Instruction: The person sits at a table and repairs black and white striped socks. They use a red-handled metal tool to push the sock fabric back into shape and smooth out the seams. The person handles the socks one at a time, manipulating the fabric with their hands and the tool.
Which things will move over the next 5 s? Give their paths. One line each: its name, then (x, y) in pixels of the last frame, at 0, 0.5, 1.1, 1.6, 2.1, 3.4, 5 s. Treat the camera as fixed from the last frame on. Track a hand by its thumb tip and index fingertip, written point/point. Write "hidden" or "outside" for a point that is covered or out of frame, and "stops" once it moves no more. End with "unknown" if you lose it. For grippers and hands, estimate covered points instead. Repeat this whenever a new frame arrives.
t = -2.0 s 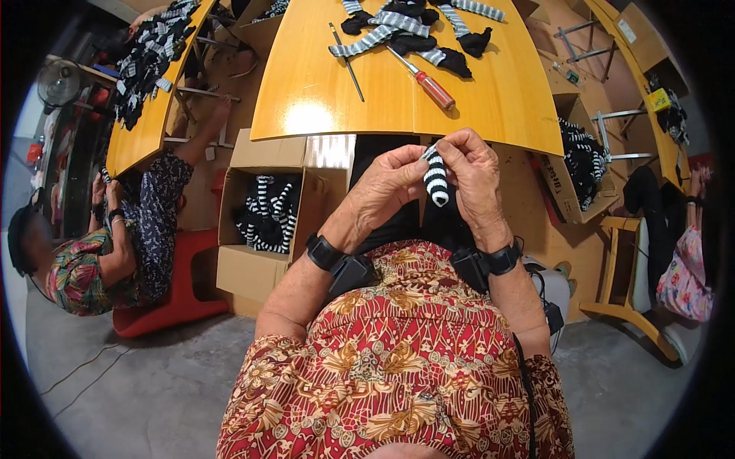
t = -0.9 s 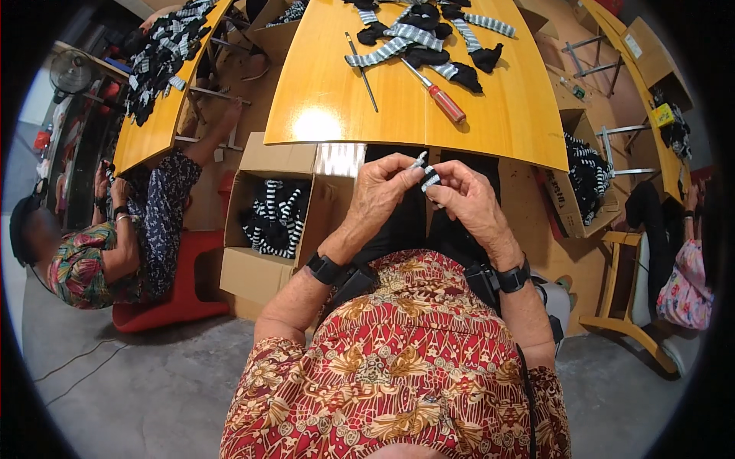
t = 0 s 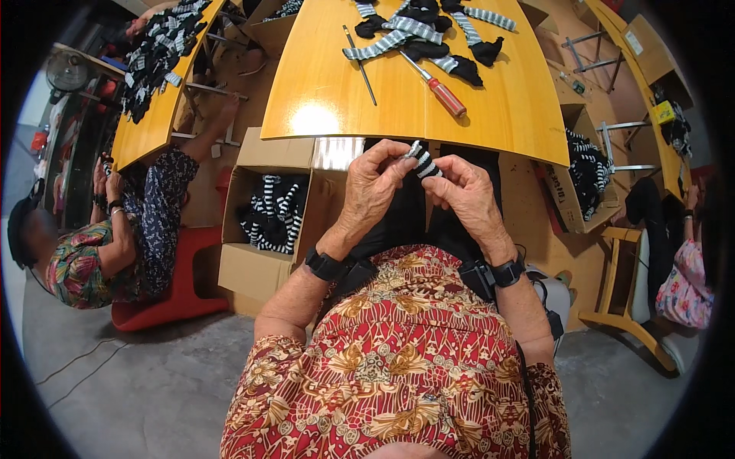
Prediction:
black and white striped sock: (424, 162) (415, 200) (450, 186) (432, 181) (452, 200) (444, 151) (352, 116)
red-handled screwdriver: (433, 83) (433, 83) (433, 83) (433, 83) (433, 83) (433, 83) (473, 210)
left hand: (412, 159)/(412, 157) (423, 175)/(423, 172) (434, 166)/(439, 163) (431, 154)/(432, 149) (443, 223)/(442, 134) (408, 154)/(426, 142) (319, 91)/(336, 90)
right hand: (430, 179)/(427, 169) (432, 184)/(434, 181) (437, 147)/(437, 157) (443, 137)/(442, 146) (422, 154)/(421, 154) (446, 139)/(446, 129) (497, 226)/(492, 202)

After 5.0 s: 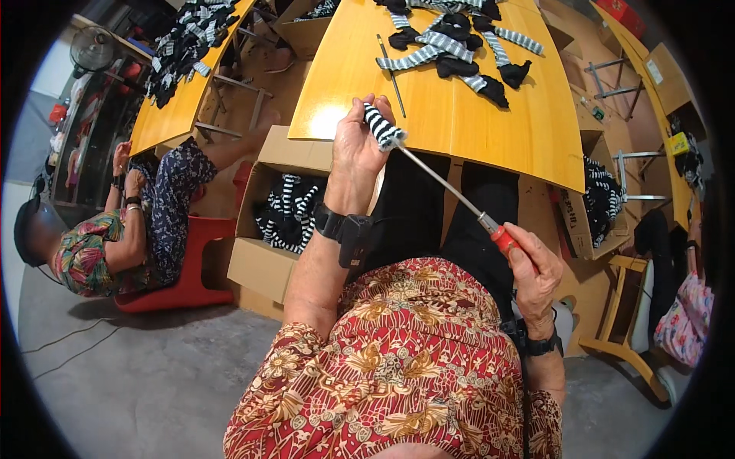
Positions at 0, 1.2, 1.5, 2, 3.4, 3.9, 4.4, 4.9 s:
black and white striped sock: (381, 126) (386, 116) (396, 116) (396, 88) (438, 136) (449, 155) (432, 138) (430, 123)
red-handled screwdriver: (494, 231) (465, 232) (475, 236) (475, 218) (508, 224) (503, 231) (489, 233) (481, 231)
left hand: (351, 97)/(368, 98) (374, 91)/(386, 88) (382, 85)/(392, 80) (417, 88)/(429, 77) (407, 80)/(442, 86) (434, 99)/(462, 116) (394, 91)/(409, 67) (399, 76)/(402, 59)
right hand: (514, 247)/(511, 225) (473, 253)/(474, 217) (480, 256)/(482, 220) (478, 241)/(481, 207) (520, 241)/(508, 205) (510, 246)/(501, 209) (494, 252)/(495, 216) (484, 250)/(488, 214)

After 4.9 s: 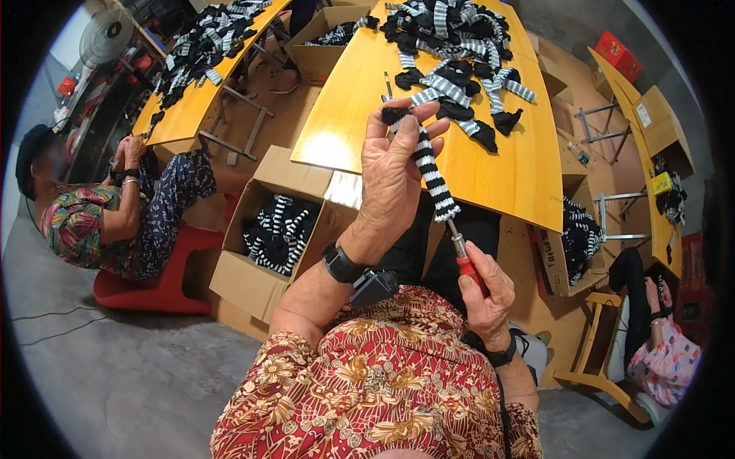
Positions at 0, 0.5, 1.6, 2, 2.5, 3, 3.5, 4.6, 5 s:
black and white striped sock: (427, 161) (421, 155) (469, 167) (443, 175) (444, 195) (437, 169) (452, 165) (462, 162) (440, 168)
red-handled screwdriver: (463, 258) (464, 261) (486, 250) (478, 254) (484, 266) (482, 276) (479, 274) (483, 263) (478, 264)
left hand: (407, 117)/(411, 102) (396, 118)/(401, 101) (469, 192)/(470, 194) (411, 133)/(421, 126) (411, 142)/(417, 142) (404, 131)/(421, 127) (431, 135)/(432, 124) (460, 173)/(454, 178) (438, 183)/(433, 185)
right hand: (465, 278)/(470, 244) (468, 280)/(473, 248) (482, 265)/(496, 235) (477, 271)/(482, 245) (485, 283)/(488, 258) (485, 295)/(490, 261) (479, 289)/(487, 256) (483, 279)/(493, 247) (478, 278)/(487, 245)

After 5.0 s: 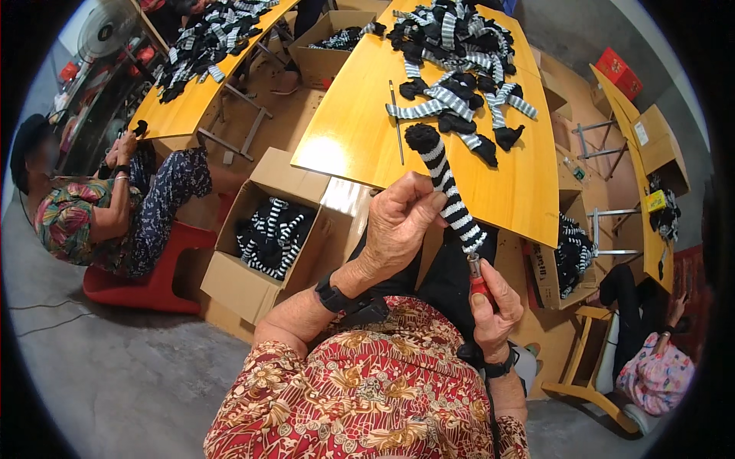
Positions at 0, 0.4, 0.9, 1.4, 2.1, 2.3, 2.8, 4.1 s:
black and white striped sock: (444, 184) (431, 169) (429, 181) (393, 186) (425, 153) (426, 157) (426, 171) (429, 175)
red-handled screwdriver: (477, 279) (468, 272) (469, 271) (456, 270) (454, 271) (461, 264) (453, 258) (458, 255)
left hand: (442, 198)/(436, 200) (416, 150)/(429, 134) (425, 178)/(422, 187) (353, 132)/(402, 128) (430, 165)/(457, 190) (396, 138)/(424, 132) (437, 164)/(453, 161) (412, 128)/(426, 136)
right hand: (476, 292)/(486, 261) (464, 287)/(474, 259) (466, 286)/(473, 261) (459, 290)/(460, 265) (449, 277)/(459, 246) (457, 276)/(467, 243) (448, 266)/(458, 238) (457, 266)/(466, 238)

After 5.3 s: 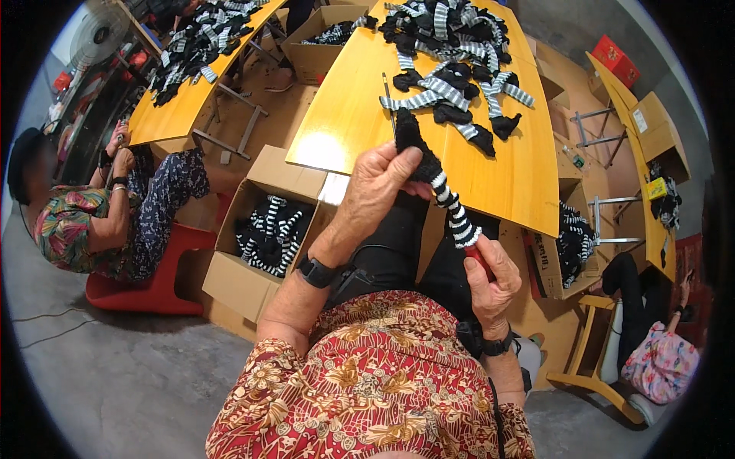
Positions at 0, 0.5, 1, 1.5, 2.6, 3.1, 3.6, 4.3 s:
black and white striped sock: (435, 178) (439, 170) (420, 177) (438, 175) (433, 209) (444, 198) (433, 202) (447, 192)
red-handled screwdriver: (472, 251) (466, 247) (462, 254) (467, 247) (485, 275) (479, 270) (485, 279) (485, 269)
left hand: (416, 151)/(429, 158) (418, 137)/(421, 146) (390, 122)/(396, 120) (411, 130)/(413, 128) (414, 197)/(421, 168) (418, 179)/(414, 180) (401, 169)/(401, 137) (410, 161)/(398, 122)
right hand: (469, 260)/(477, 235) (467, 257)/(475, 230) (457, 262)/(465, 237) (463, 255)/(470, 231) (489, 287)/(484, 262) (480, 284)/(483, 259) (482, 291)/(487, 263) (479, 279)/(490, 252)

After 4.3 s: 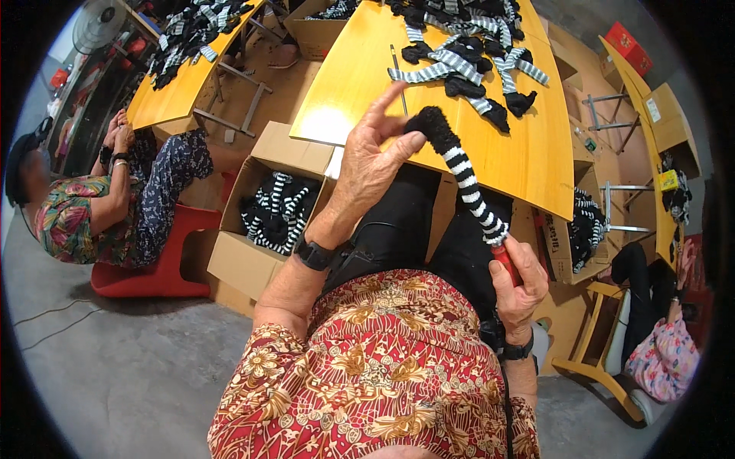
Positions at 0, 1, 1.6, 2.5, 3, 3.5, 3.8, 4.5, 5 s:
black and white striped sock: (461, 169) (453, 178) (458, 182) (464, 167) (455, 167) (470, 173) (469, 180) (460, 183) (461, 192)
left hand: (421, 134)/(407, 93) (418, 144)/(423, 141) (427, 141)/(436, 129) (437, 130)/(446, 131) (420, 115)/(426, 122) (418, 129)/(417, 92) (418, 154)/(443, 127) (424, 142)/(425, 138) (434, 168)/(433, 162)
right hand: (493, 262)/(506, 234) (499, 258)/(506, 230) (508, 261)/(514, 233) (492, 252)/(503, 227) (486, 257)/(498, 231) (504, 252)/(512, 227) (508, 261)/(507, 234) (505, 270)/(505, 243) (521, 270)/(512, 243)

